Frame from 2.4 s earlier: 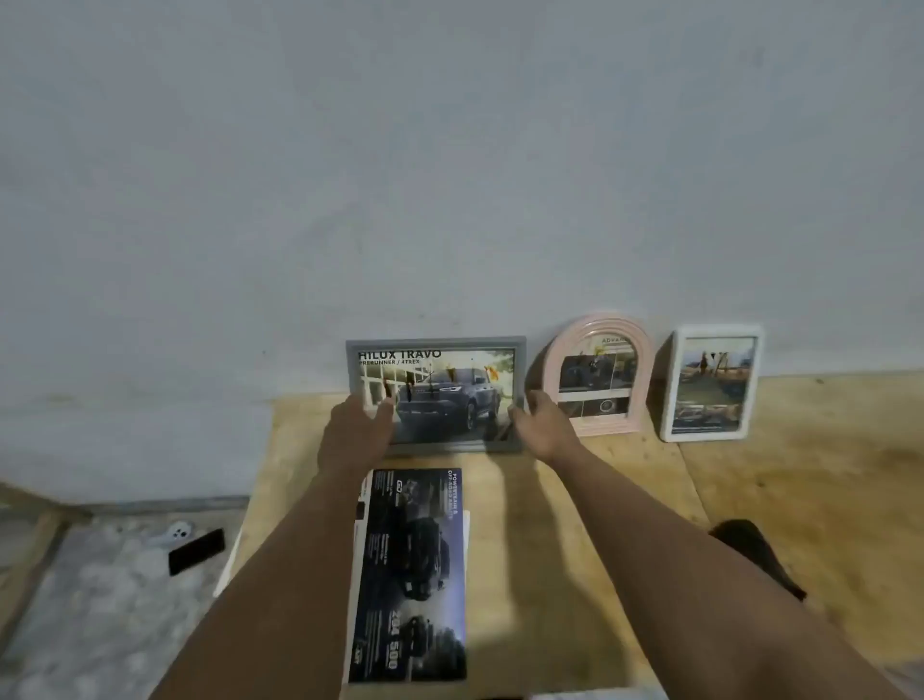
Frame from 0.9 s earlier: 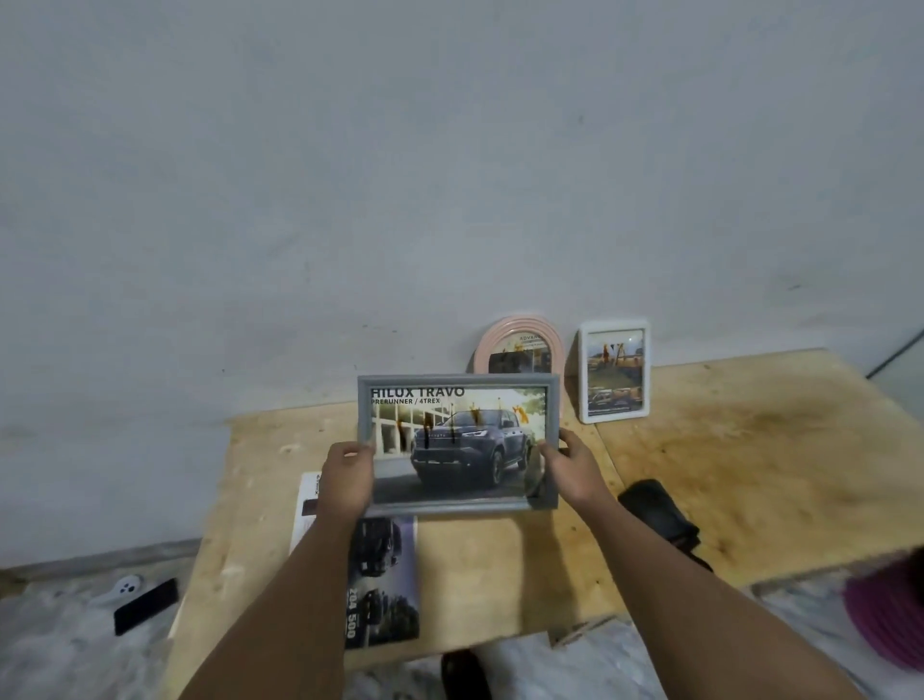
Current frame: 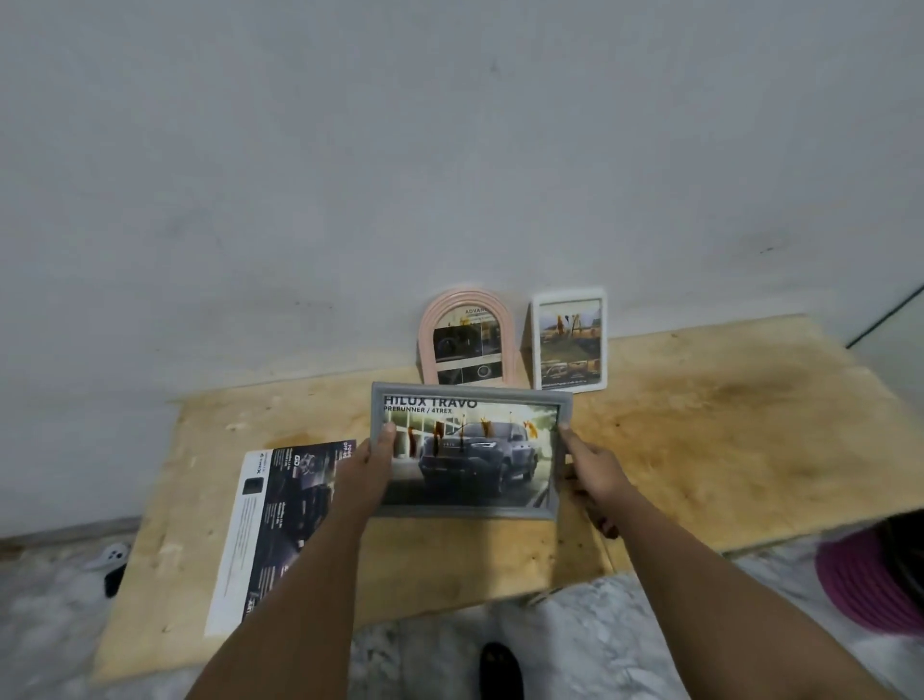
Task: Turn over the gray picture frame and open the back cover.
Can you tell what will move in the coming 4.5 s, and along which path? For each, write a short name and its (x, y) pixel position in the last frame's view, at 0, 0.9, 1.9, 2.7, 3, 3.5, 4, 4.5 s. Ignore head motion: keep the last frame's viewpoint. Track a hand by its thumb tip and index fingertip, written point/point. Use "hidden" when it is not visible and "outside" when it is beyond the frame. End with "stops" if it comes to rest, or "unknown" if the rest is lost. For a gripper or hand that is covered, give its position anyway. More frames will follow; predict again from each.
gray picture frame: (469, 450) (484, 482) (471, 490) stops
brown backing board: hidden (484, 478) (471, 488) (471, 493) (471, 492) (470, 491) (470, 491) (479, 492)
left hand: (391, 420)/(406, 456) (411, 471)/(409, 490) (393, 533)/(383, 508) (376, 549)/(380, 511) (377, 553)/(381, 514) (379, 551)/(382, 513) (380, 550)/(383, 514) (385, 546)/(385, 540)
right hand: (561, 424)/(558, 463) (557, 480)/(548, 466) (548, 510)/(559, 524) (551, 504)/(554, 518) (555, 507)/(559, 517) (554, 501)/(556, 500) (553, 492)/(555, 503) (567, 501)/(560, 496)

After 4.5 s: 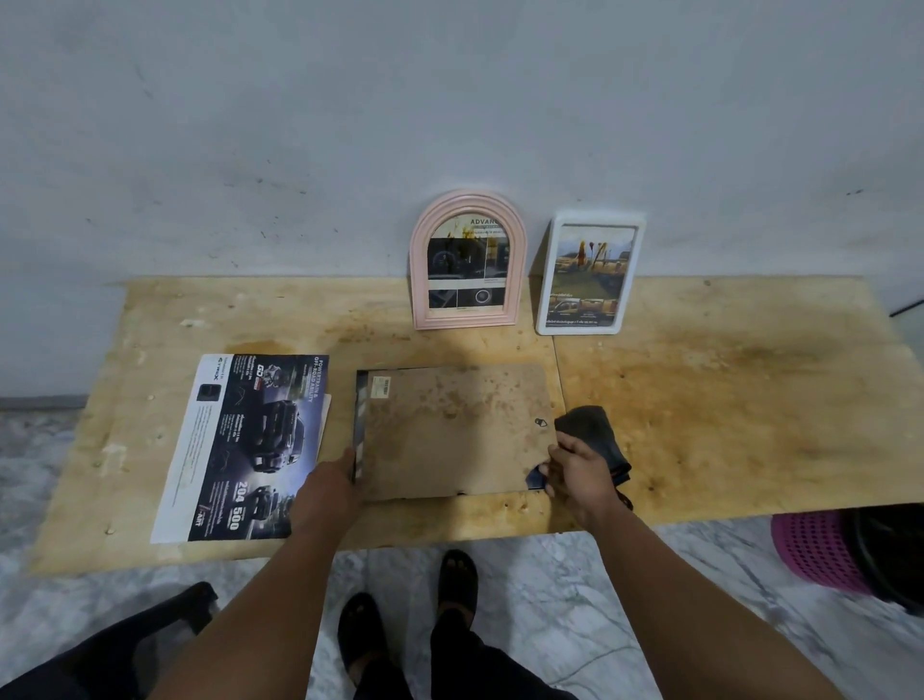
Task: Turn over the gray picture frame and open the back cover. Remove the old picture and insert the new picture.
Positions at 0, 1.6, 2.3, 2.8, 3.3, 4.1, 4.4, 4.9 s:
brown backing board: (459, 432) (666, 407) (660, 399) stops
left hand: (349, 473)/(351, 465) (379, 479)/(361, 471) (357, 475)/(337, 462) (370, 480)/(357, 466) (370, 484)/(368, 449) (371, 484)/(368, 449) (370, 483)/(366, 450) (383, 489)/(369, 470)
right hand: (553, 454)/(546, 447) (788, 413)/(790, 414) (483, 418)/(483, 409) (490, 445)/(513, 431) (504, 449)/(518, 427) (508, 462)/(522, 424) (515, 441)/(539, 417) (538, 417)/(522, 409)

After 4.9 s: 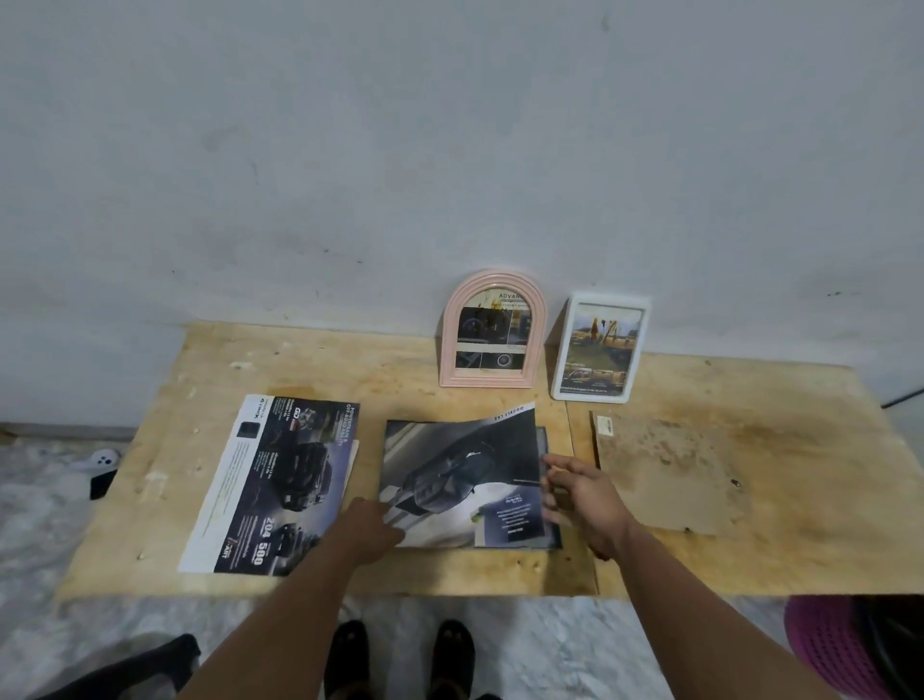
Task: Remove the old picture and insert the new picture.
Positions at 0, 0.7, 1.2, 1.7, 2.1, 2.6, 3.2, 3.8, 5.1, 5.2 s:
Hilux truck and side mirror picture: (465, 479) (457, 432) (362, 398) (189, 470) (168, 488) stops
purple car ad and car interior picture: (273, 483) (273, 483) (273, 483) (273, 483) (273, 483) (273, 483) (280, 488) (306, 483) (469, 486) (469, 487)
left hand: (405, 534)/(388, 517) (397, 438)/(400, 456) (315, 474)/(329, 473) (141, 566)/(131, 570) (119, 557)/(64, 579) (197, 551)/(163, 522) (197, 554)/(165, 531) (203, 550)/(150, 508) (404, 500)/(394, 487) (402, 509)/(393, 486)
right hand: (554, 473)/(540, 465) (520, 402)/(501, 390) (434, 344)/(416, 338) (271, 392)/(268, 386) (245, 416)/(255, 389) (284, 489)/(309, 405) (294, 451)/(310, 408) (352, 438)/(354, 424) (539, 504)/(550, 484) (539, 503)/(550, 478)

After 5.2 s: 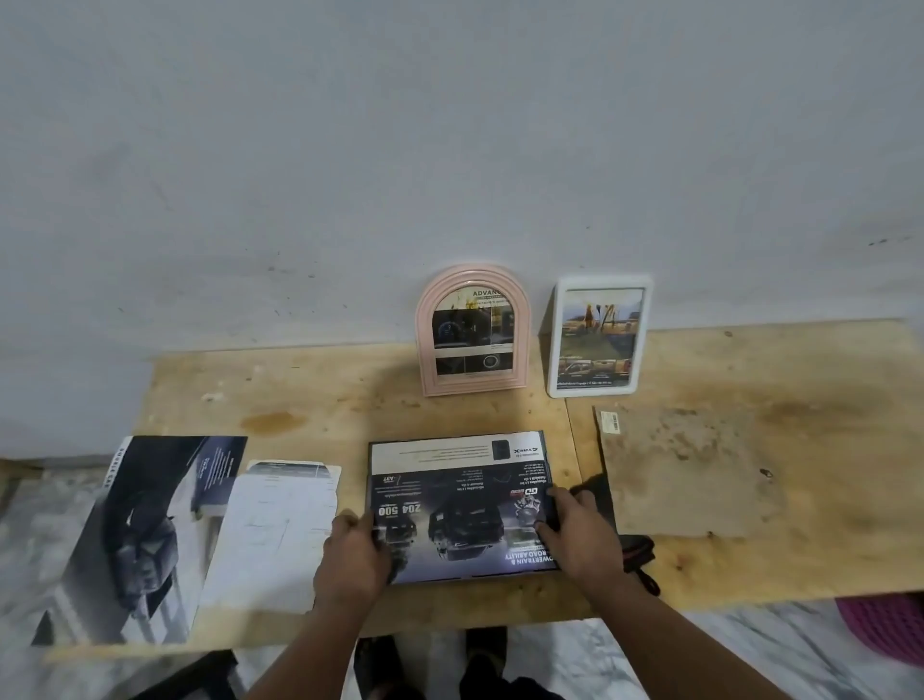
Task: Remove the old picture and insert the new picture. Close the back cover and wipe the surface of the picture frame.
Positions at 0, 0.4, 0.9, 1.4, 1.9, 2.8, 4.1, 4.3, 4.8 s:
brown backing board: (686, 471) (686, 471) (686, 471) (676, 474) (675, 474) (504, 492) (456, 508) stops
left hand: (388, 543)/(378, 516) (395, 549)/(377, 511) (401, 557)/(368, 498) (418, 554)/(372, 500) (414, 572)/(375, 508) (397, 563)/(378, 531) (381, 540)/(367, 508) (409, 518)/(393, 478) (412, 532)/(397, 459)
right hand: (538, 522)/(549, 492) (535, 523)/(544, 484) (697, 476)/(725, 485) (713, 514)/(764, 536) (711, 502)/(734, 528) (575, 519)/(580, 517) (501, 518)/(533, 458) (481, 518)/(509, 453) (485, 529)/(478, 448)

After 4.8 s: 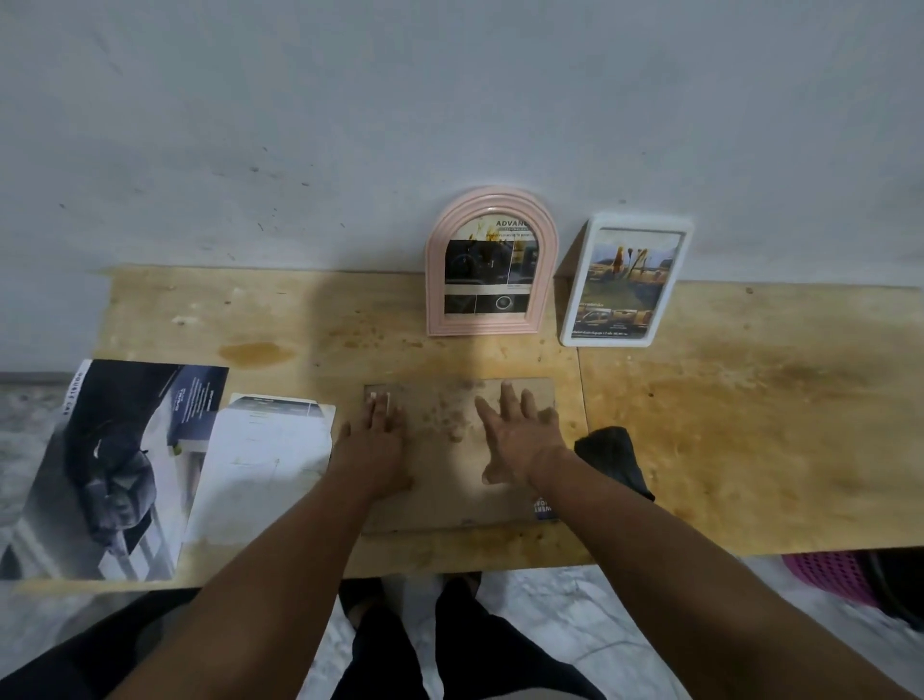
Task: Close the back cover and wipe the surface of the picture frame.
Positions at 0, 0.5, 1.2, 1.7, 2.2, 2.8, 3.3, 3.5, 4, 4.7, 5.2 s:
gray picture frame: (459, 455) (459, 455) (459, 455) (459, 455) (459, 455) (459, 455) (459, 455) (465, 455) (470, 432) (479, 446) (455, 441)
brown backing board: (459, 455) (459, 452) (460, 455) (461, 456) (460, 456) (461, 459) (465, 460) (466, 458) (470, 428) hidden hidden
purple car ad and car interior picture: hidden hidden hidden hidden hidden hidden hidden hidden hidden (478, 445) (455, 440)
left hand: (411, 478)/(396, 402) (414, 479)/(407, 391) (438, 477)/(404, 392) (437, 479)/(422, 395) (437, 485)/(386, 414) (419, 529)/(385, 432) (378, 512)/(373, 476) (390, 525)/(370, 481) (338, 478)/(360, 449) (363, 440)/(385, 448) (362, 458)/(373, 455)
right hand: (488, 478)/(484, 395) (496, 476)/(482, 390) (491, 477)/(502, 389) (482, 461)/(500, 390) (497, 498)/(530, 413) (499, 509)/(529, 416) (515, 516)/(538, 471) (533, 494)/(558, 466) (616, 430)/(584, 431) (593, 408)/(571, 417) (610, 470)/(639, 450)

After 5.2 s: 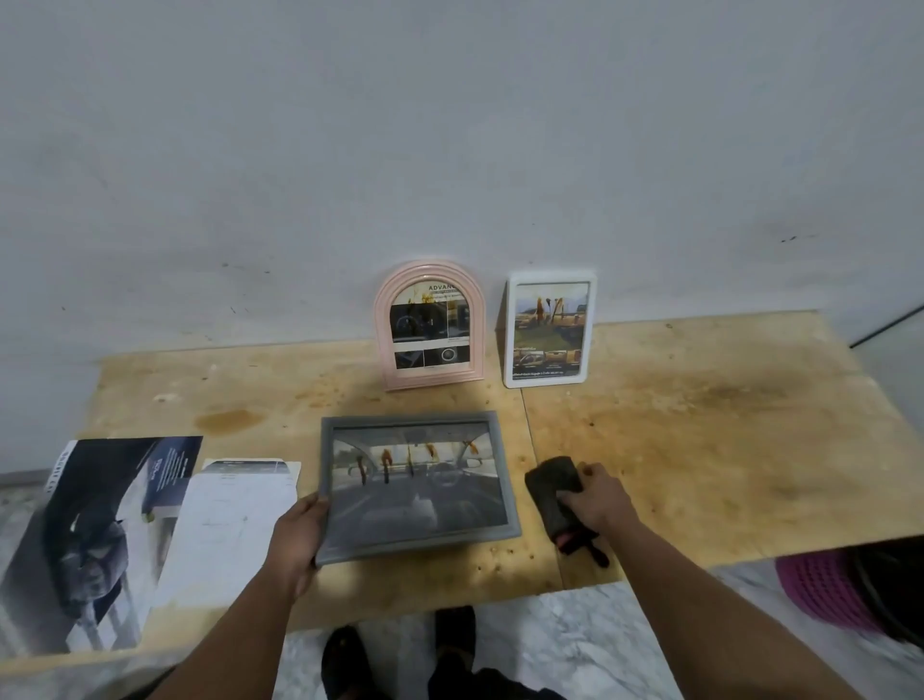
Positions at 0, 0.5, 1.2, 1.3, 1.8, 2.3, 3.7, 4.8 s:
dark gray and pink cloth: (560, 502) (581, 500) (483, 496) (478, 511) (422, 448) (383, 468) (392, 514) (385, 440)
left hand: (324, 505)/(336, 502) (354, 511)/(351, 504) (368, 547)/(340, 506) (373, 545)/(337, 495) (377, 551)/(341, 492) stops
right hand: (556, 495)/(584, 475) (568, 495)/(568, 496) (470, 506)/(458, 509) (458, 520)/(448, 521) (387, 439)/(406, 466) (358, 481)/(371, 472) (369, 518)/(372, 526) (364, 450)/(371, 443)

